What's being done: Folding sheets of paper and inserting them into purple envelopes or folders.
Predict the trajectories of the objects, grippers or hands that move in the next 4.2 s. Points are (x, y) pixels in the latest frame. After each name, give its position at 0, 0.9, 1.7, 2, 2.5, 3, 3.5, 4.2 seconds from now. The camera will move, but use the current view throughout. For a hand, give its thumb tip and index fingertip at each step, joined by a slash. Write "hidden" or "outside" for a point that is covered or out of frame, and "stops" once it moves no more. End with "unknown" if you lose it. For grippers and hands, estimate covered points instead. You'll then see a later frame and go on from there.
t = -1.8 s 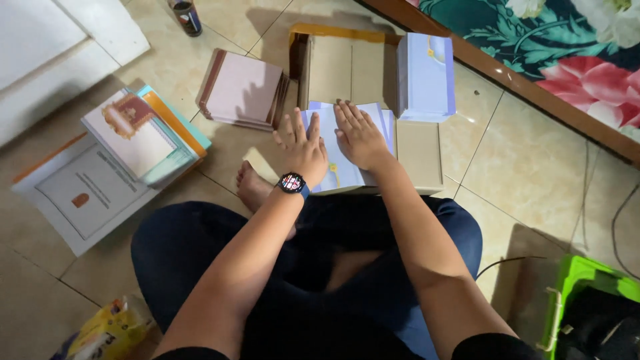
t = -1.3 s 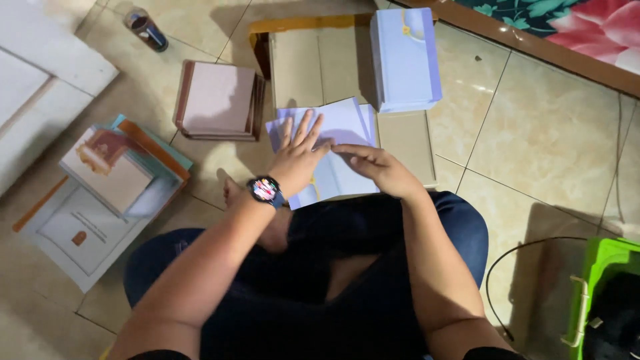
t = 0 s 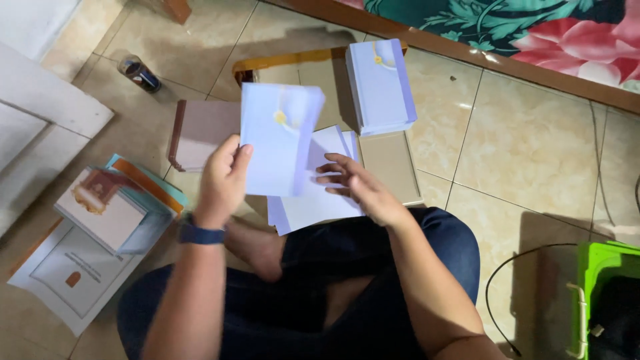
lavender folding card with gold emblem: (279, 139) (378, 81) stops
lavender folding card with gold emblem: (316, 182) (316, 182) (316, 164) (310, 177) (299, 185) (299, 179) (311, 178) (288, 182)
left hand: (248, 148)/(251, 161) (383, 134)/(362, 99) (335, 177)/(326, 152) (300, 226)/(308, 189) (291, 218)/(302, 203) (291, 212)/(299, 192) (307, 198)/(294, 168) (306, 192)/(297, 157)
right hand: (355, 177)/(326, 155) (411, 105)/(415, 88) (397, 118)/(403, 98) (355, 175)/(367, 157) (343, 186)/(360, 165) (352, 185)/(359, 163) (365, 183)/(364, 163) (317, 196)/(312, 184)

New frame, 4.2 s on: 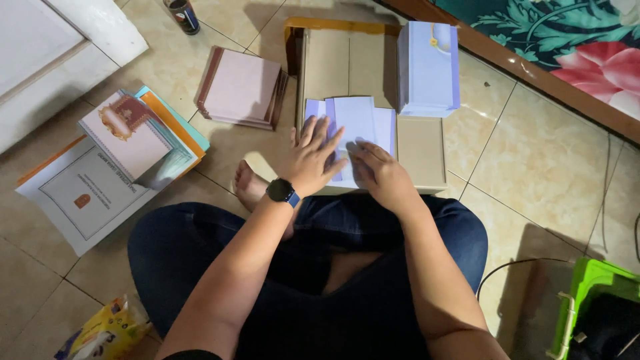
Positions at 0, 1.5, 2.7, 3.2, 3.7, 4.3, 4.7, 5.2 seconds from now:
lavender folding card with gold emblem: (350, 140) (348, 140) (351, 139) (368, 159) (406, 81) (432, 71) stops
lavender folding card with gold emblem: (384, 130) (384, 130) (384, 130) (384, 130) (384, 130) (384, 130) (384, 130) (373, 146)
left hand: (345, 162)/(344, 128) (343, 160)/(337, 130) (339, 163)/(339, 131) (342, 153)/(357, 141) (392, 95)/(380, 70) (421, 120)/(417, 88) (424, 112)/(416, 81) (337, 192)/(350, 160)
right hand: (359, 167)/(355, 154) (348, 150)/(364, 121) (364, 163)/(385, 140) (383, 168)/(379, 160) (418, 134)/(434, 115) (450, 102)/(479, 77) (443, 103)/(470, 84) (393, 163)/(401, 158)

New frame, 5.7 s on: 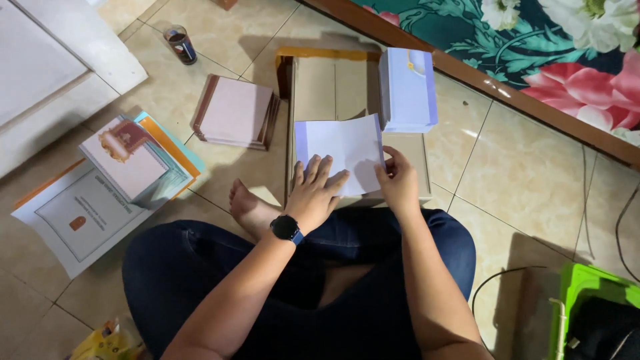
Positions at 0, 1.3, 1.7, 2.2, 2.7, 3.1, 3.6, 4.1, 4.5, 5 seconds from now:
lavender folding card with gold emblem: (340, 158) (341, 159) (345, 156) (343, 156) (319, 157) (315, 159) (313, 159) (315, 159) (319, 162) (325, 165)
left hand: (340, 197)/(348, 171) (347, 201)/(345, 178) (345, 188)/(345, 174) (346, 192)/(343, 173) (326, 160)/(327, 140) (328, 164)/(328, 142) (325, 163)/(323, 139) (323, 163)/(322, 139) (326, 164)/(326, 141) (326, 181)/(344, 156)
right hand: (379, 169)/(386, 149) (372, 176)/(382, 161) (401, 163)/(401, 153) (371, 176)/(381, 145) (337, 185)/(334, 161) (333, 153)/(335, 127) (334, 176)/(336, 148) (338, 190)/(338, 158) (346, 194)/(342, 175) (379, 169)/(371, 153)

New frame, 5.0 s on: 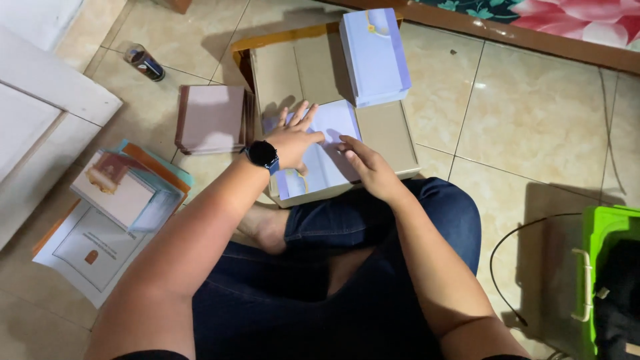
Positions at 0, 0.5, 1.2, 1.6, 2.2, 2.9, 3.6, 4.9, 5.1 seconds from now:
lavender folding card with gold emblem: (297, 158) (305, 133) (372, 50) (371, 57) stops
lavender folding card with gold emblem: (335, 140) (335, 140) (335, 140) (335, 140) (335, 140) (316, 153) (292, 151) stops
left hand: (303, 173)/(318, 144) (273, 125)/(268, 123) (353, 93)/(339, 62) (368, 115)/(351, 67) (370, 111)/(348, 68) (317, 199)/(316, 177) (294, 184)/(297, 162) (296, 161)/(289, 136) (296, 161)/(290, 135)
right hand: (348, 154)/(339, 137) (364, 148)/(344, 138) (399, 66)/(407, 40) (393, 71)/(397, 59) (379, 77)/(388, 50) (358, 147)/(361, 139) (318, 180)/(305, 163) (309, 148)/(300, 123) (306, 142)/(301, 115)

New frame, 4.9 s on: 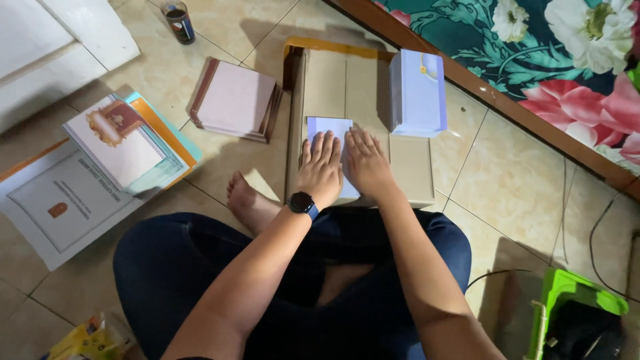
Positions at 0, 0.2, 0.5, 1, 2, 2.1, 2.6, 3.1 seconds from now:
lavender folding card with gold emblem: (331, 158) (332, 159) (336, 159) (315, 167) (441, 94) (434, 92) (421, 98) (422, 100)
left hand: (339, 165)/(337, 140) (339, 165)/(338, 140) (342, 164)/(343, 141) (325, 184)/(338, 162) (405, 100)/(405, 79) (409, 92)/(396, 72) (404, 110)/(393, 90) (402, 113)/(393, 94)
right hand: (348, 157)/(347, 132) (347, 151)/(349, 125) (355, 186)/(370, 157) (407, 177)/(419, 155) (449, 108)/(467, 87) (448, 103)/(459, 79) (434, 108)/(432, 106) (432, 110)/(430, 112)

